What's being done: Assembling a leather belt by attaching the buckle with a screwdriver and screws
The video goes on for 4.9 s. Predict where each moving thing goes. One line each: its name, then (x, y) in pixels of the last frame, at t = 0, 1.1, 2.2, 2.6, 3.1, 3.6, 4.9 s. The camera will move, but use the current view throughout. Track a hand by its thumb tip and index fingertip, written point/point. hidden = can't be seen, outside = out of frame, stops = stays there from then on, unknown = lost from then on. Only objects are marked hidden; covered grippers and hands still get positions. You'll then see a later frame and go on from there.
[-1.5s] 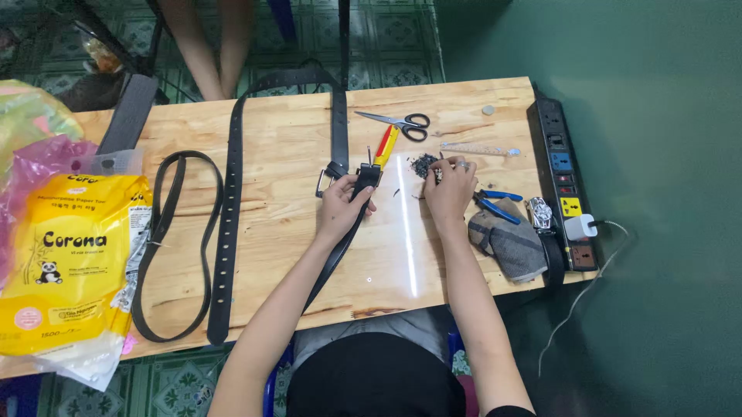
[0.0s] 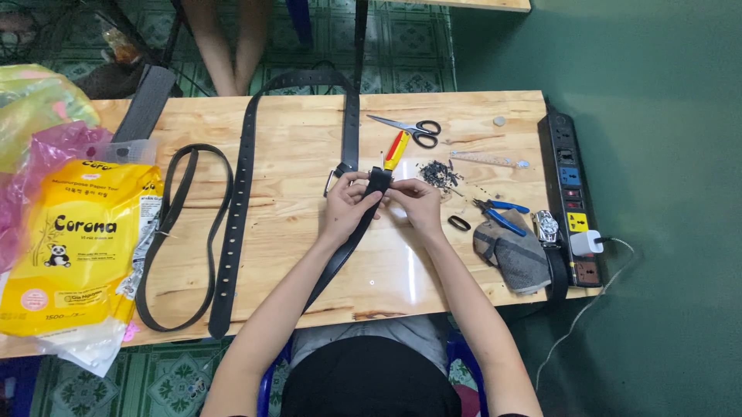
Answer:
black leather belt strap: (341, 255) (342, 259) (341, 263) (340, 264) (365, 199) (344, 264) (352, 251)
metal belt buckle with black clamp: (380, 176) (390, 179) (394, 185) (402, 182) (389, 184) (388, 185) (385, 177)
left hand: (381, 193)/(370, 177) (391, 204)/(391, 185) (394, 210)/(397, 196) (388, 207)/(389, 197) (384, 198)/(372, 189) (382, 198)/(372, 187) (379, 193)/(371, 183)
right hand: (385, 192)/(393, 181) (397, 191)/(405, 187) (400, 194)/(399, 187) (403, 187)/(404, 185) (393, 187)/(395, 180) (392, 191)/(397, 174) (386, 193)/(393, 178)

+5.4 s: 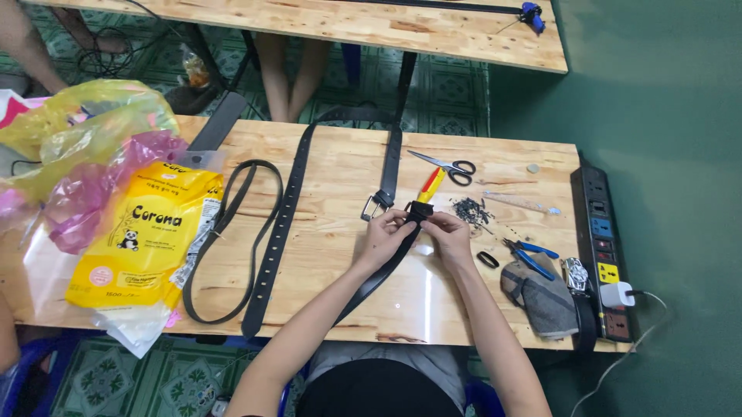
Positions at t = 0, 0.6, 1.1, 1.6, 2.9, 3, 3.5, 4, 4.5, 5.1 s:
black leather belt strap: (377, 278) (374, 282) (375, 283) (368, 284) (379, 254) (375, 259) (361, 273) (356, 278) (360, 275) (338, 296)
left hand: (417, 225)/(412, 217) (414, 226)/(411, 221) (413, 227)/(411, 220) (414, 224)/(413, 216) (473, 256)/(490, 264) (488, 259)/(488, 261) (459, 283)/(475, 276) (460, 280)/(476, 273) (489, 262)/(485, 249) (480, 268)/(480, 271)
right hand: (419, 224)/(427, 212) (416, 227)/(421, 216) (415, 227)/(421, 215) (416, 223)/(423, 212) (405, 225)/(409, 219) (403, 224)/(407, 219) (407, 226)/(409, 219) (406, 226)/(408, 220) (439, 227)/(448, 218) (405, 229)/(408, 223)

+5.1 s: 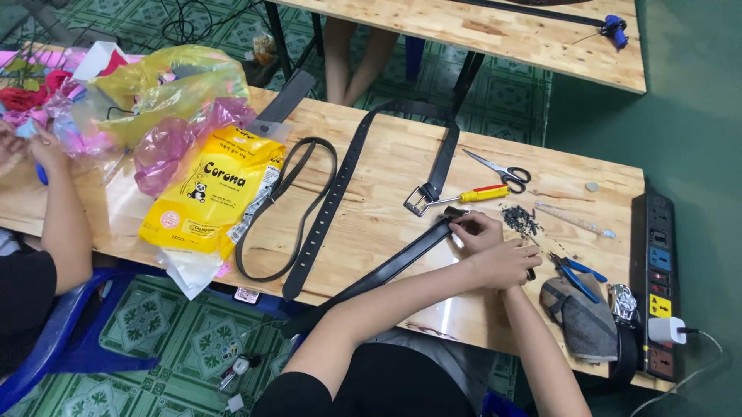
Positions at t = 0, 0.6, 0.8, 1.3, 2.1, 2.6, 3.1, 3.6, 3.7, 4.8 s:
black leather belt strap: (374, 278) (434, 227) (425, 238) (389, 268) (390, 269) (400, 268) (376, 265) stops
metal belt buckle with black clamp: (456, 213) (456, 208) (456, 210) (455, 214) (455, 214) (430, 216) (398, 218) stops
left hand: (520, 277)/(520, 280) (548, 223)/(558, 227) (543, 246)/(544, 249) (526, 282)/(517, 282) (521, 282)/(517, 287) (493, 200)/(498, 199) (401, 177)/(404, 171) (404, 174)/(406, 171) stops
right hand: (451, 225)/(454, 219) (450, 219)/(455, 214) (451, 222)/(456, 217) (450, 223)/(455, 218) (451, 226)/(455, 223) (461, 221)/(469, 211) (411, 228)/(389, 191) (412, 229)/(391, 192) stops

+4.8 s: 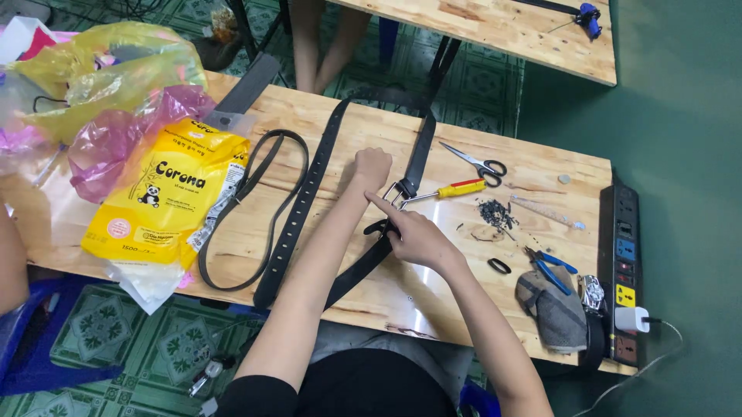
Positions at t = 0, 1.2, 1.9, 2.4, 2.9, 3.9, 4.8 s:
black leather belt strap: (350, 278) (350, 276) (352, 273) (399, 263) (400, 282) (404, 286) (406, 269)
metal belt buckle with black clamp: (377, 226) (377, 227) (380, 225) (497, 186) (477, 199) (458, 202) (454, 206)
left hand: (380, 166)/(383, 165) (378, 166)/(382, 166) (378, 171)/(380, 166) (409, 168)/(407, 170) (464, 228)/(467, 205) (462, 225)/(450, 191) (476, 310)/(503, 303)
right hand: (390, 239)/(368, 197) (390, 237)/(368, 196) (393, 236)/(376, 198) (497, 193)/(534, 169) (478, 204)/(487, 192) (460, 210)/(471, 195) (450, 211)/(460, 198)

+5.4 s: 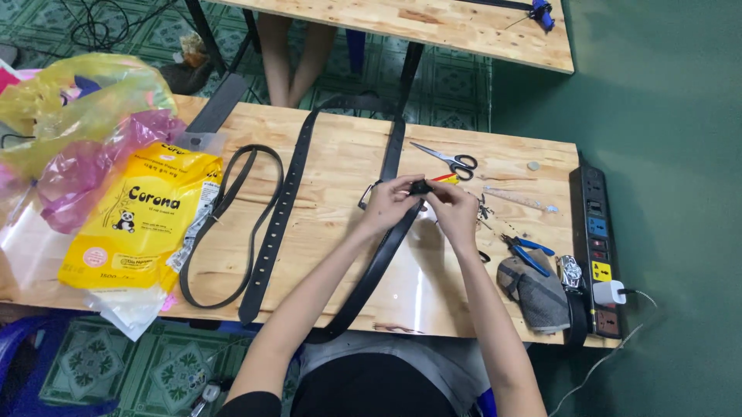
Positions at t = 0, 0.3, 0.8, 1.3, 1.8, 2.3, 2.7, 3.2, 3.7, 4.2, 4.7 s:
black leather belt strap: (371, 278) (367, 295) (363, 300) (377, 282) stops
metal belt buckle with black clamp: (420, 186) (438, 208) (437, 211) (430, 203) stops
left hand: (420, 199)/(425, 173) (429, 214)/(439, 197) (426, 217)/(439, 202) (429, 213)/(431, 191) (426, 215)/(429, 196) (425, 216)/(429, 197) (425, 216)/(427, 198) (425, 216)/(428, 197) (426, 215)/(427, 197) (425, 215)/(430, 198) (429, 215)/(436, 204)
right hand: (423, 196)/(427, 180) (379, 265)/(381, 257) (382, 269)/(369, 251) (441, 205)/(434, 198) (437, 208)/(432, 199) stops

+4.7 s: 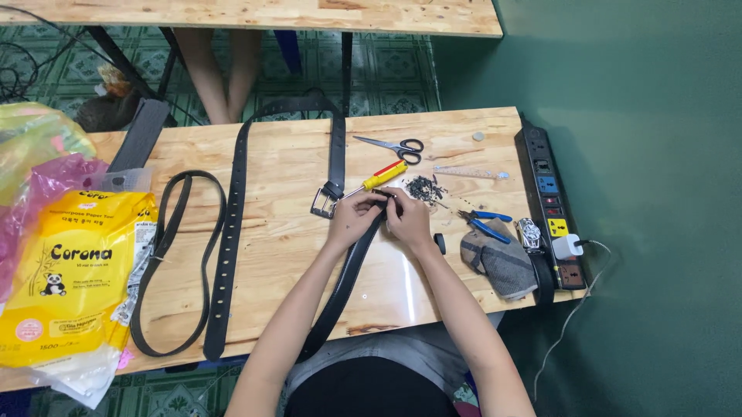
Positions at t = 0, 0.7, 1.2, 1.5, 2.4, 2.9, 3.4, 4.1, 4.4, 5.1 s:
metal belt buckle with black clamp: (383, 195) (386, 198) (386, 193) (389, 187) (395, 176) (395, 177) (390, 175) (387, 177) (386, 175) (393, 173)
left hand: (381, 207)/(386, 194) (380, 206)/(384, 194) (378, 205)/(380, 194) (379, 212)/(384, 199) (387, 222)/(385, 208) (382, 211)/(382, 201) (375, 204)/(377, 200) (377, 202)/(378, 200) (372, 199)/(376, 198) (373, 195)/(381, 193)
right hand: (390, 201)/(381, 193) (401, 206)/(382, 190) (394, 199)/(386, 191) (401, 198)/(389, 186) (390, 197)/(399, 176) (383, 199)/(399, 171) (385, 203)/(392, 180) (387, 201)/(390, 181) (375, 210)/(386, 180) (387, 200)/(392, 182)

